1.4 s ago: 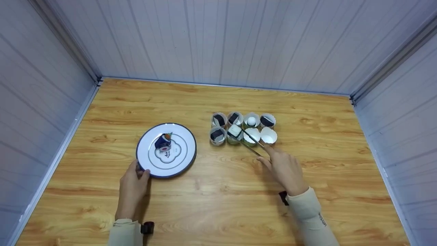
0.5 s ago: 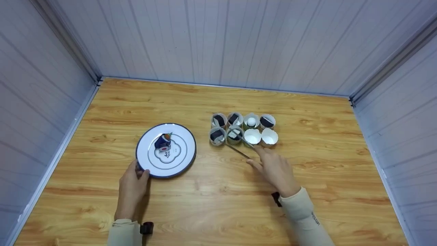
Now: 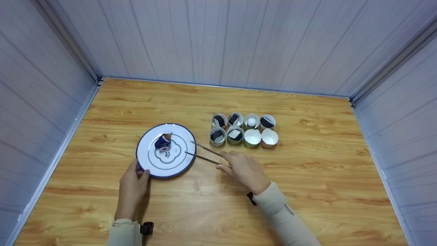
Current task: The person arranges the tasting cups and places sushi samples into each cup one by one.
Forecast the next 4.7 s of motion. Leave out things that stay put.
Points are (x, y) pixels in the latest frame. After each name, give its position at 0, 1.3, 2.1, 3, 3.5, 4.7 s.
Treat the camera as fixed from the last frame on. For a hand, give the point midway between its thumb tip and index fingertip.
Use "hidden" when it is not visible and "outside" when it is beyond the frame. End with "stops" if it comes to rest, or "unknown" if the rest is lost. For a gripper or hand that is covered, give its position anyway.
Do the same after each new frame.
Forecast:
metal tongs: (207, 154) (185, 152) (219, 150) (270, 145) (272, 149) (207, 149)
small sushi roll with red center: (164, 148) (164, 149) (197, 142) (250, 134) (254, 140) (254, 140)
right hand: (215, 159) (194, 158) (228, 157) (276, 157) (277, 160) (215, 153)

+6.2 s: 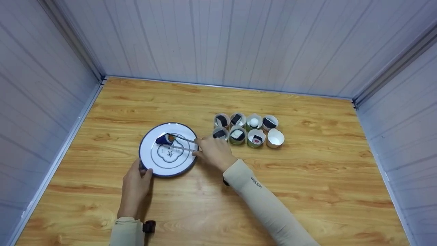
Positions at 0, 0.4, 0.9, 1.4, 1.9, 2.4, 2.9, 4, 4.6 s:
metal tongs: (186, 144) (191, 144) (234, 146) (281, 144) (297, 148) (296, 150) (297, 150) (255, 154) (206, 154)
cone-shaped sushi hand roll with orange topping: (165, 139) (169, 139) (208, 135) (258, 130) (277, 136) (276, 137) stops
right hand: (192, 147) (197, 148) (235, 149) (283, 151) (301, 158) (300, 158) (300, 159) (262, 160) (217, 159)

